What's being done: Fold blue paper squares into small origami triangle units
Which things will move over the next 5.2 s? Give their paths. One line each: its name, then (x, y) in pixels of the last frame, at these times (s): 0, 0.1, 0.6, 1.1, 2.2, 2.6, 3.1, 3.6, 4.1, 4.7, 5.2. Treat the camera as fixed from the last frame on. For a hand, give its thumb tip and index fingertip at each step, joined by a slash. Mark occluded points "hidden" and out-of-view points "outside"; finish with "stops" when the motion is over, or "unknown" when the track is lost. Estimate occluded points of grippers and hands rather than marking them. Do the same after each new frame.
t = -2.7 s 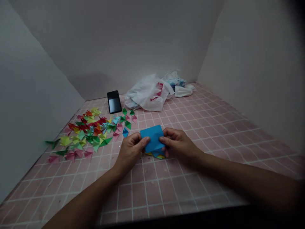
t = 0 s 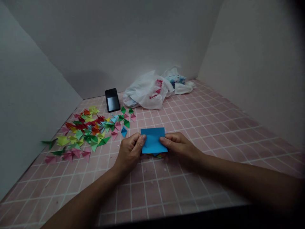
blue paper square: (153, 141) (154, 141) (155, 135) (153, 140) (153, 138) (155, 141) (154, 142) (154, 142) (155, 141) (147, 138) (148, 138)
left hand: (147, 136)/(139, 150) (147, 135)/(139, 149) (140, 129)/(145, 137) (150, 136)/(144, 145) (150, 139)/(148, 137) (147, 140)/(147, 138) (146, 139)/(145, 139) (149, 137)/(146, 137) (150, 136)/(147, 141) (144, 131)/(139, 140) (144, 132)/(137, 141)
right hand: (158, 138)/(162, 153) (158, 140)/(160, 149) (165, 134)/(158, 136) (164, 129)/(157, 127) (159, 138)/(154, 136) (161, 139)/(158, 138) (164, 143)/(160, 144) (162, 141)/(158, 142) (158, 137)/(164, 144) (175, 168)/(171, 182) (183, 140)/(200, 162)

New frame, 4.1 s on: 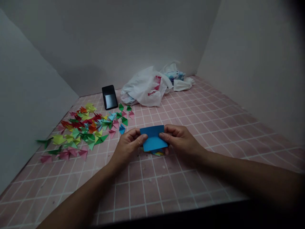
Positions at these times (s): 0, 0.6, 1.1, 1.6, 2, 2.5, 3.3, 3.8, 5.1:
blue paper square: (153, 138) (145, 135) (146, 136) (152, 138) (153, 139) (139, 129) (150, 139) (154, 133) (153, 139)
blue paper square: hidden hidden hidden hidden (157, 144) (157, 133) (151, 129) stops
left hand: (148, 134)/(145, 139) (142, 129)/(137, 138) (142, 129)/(135, 139) (146, 133)/(142, 140) (148, 135)/(145, 139) (136, 127)/(132, 136) (144, 132)/(137, 144) (140, 127)/(141, 137) (143, 137)/(144, 138)
right hand: (157, 135)/(163, 141) (173, 166)/(170, 181) (182, 137)/(199, 160) (157, 136)/(165, 139) (157, 136)/(168, 138) (159, 128)/(165, 133) (157, 131)/(160, 136) (160, 132)/(161, 138) (162, 138)/(160, 139)

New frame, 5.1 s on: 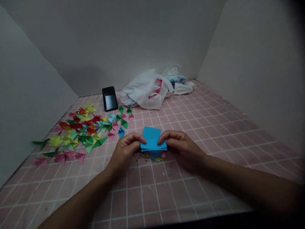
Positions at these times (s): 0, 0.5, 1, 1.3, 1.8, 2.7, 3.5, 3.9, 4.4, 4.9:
blue paper square: (153, 145) (153, 146) (151, 150) (152, 150) (151, 151) (154, 151) (153, 146) (153, 146) (153, 147) (153, 149)
left hand: (143, 143)/(144, 143) (141, 143)/(144, 144) (152, 143)/(147, 146) (152, 143)/(149, 151) (153, 144)/(150, 153) (154, 150)/(151, 143) (152, 144)/(149, 149) stops
right hand: (162, 144)/(160, 144) (163, 144)/(162, 146) (164, 152)/(163, 160) (160, 148)/(157, 148) (155, 146)/(155, 148) (155, 144)/(159, 151) (156, 143)/(161, 146) (155, 145)/(161, 147) (156, 142)/(160, 148) (156, 145)/(163, 151)

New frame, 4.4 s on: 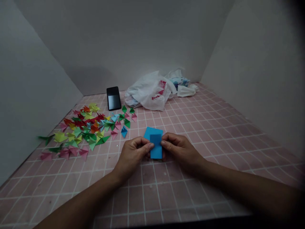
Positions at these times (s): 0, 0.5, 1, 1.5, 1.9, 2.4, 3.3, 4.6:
blue paper square: (156, 146) (156, 148) (157, 154) (153, 148) (145, 138) (129, 126) stops
left hand: (155, 144)/(151, 149) (155, 145)/(152, 150) (157, 149)/(154, 154) (152, 143)/(152, 147) (145, 137)/(143, 146) (129, 125)/(127, 128) (128, 123)/(127, 128) (132, 126)/(128, 132)
right hand: (159, 141)/(163, 148) (159, 145)/(165, 151) (158, 146)/(164, 153) (157, 140)/(164, 146) (148, 135)/(151, 138) (135, 120)/(139, 127) (136, 119)/(140, 129) (135, 124)/(141, 132)

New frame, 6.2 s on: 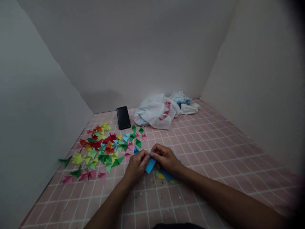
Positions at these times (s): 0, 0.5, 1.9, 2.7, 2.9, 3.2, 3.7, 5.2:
blue paper square: (151, 165) (147, 157) (147, 159) (147, 161) (147, 161) (148, 161) (150, 164) (149, 154)
left hand: (151, 155)/(149, 162) (147, 151)/(144, 156) (147, 152)/(145, 153) (148, 153)/(144, 150) (148, 153)/(144, 150) (149, 153)/(144, 151) (152, 155)/(146, 153) (146, 150)/(146, 157)

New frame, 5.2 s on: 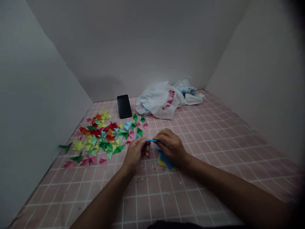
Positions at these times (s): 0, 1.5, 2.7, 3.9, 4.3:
right hand: (156, 140)/(154, 143) (156, 143)/(154, 144) (160, 144)/(156, 149) (155, 144)/(154, 143) (155, 144)/(155, 145)

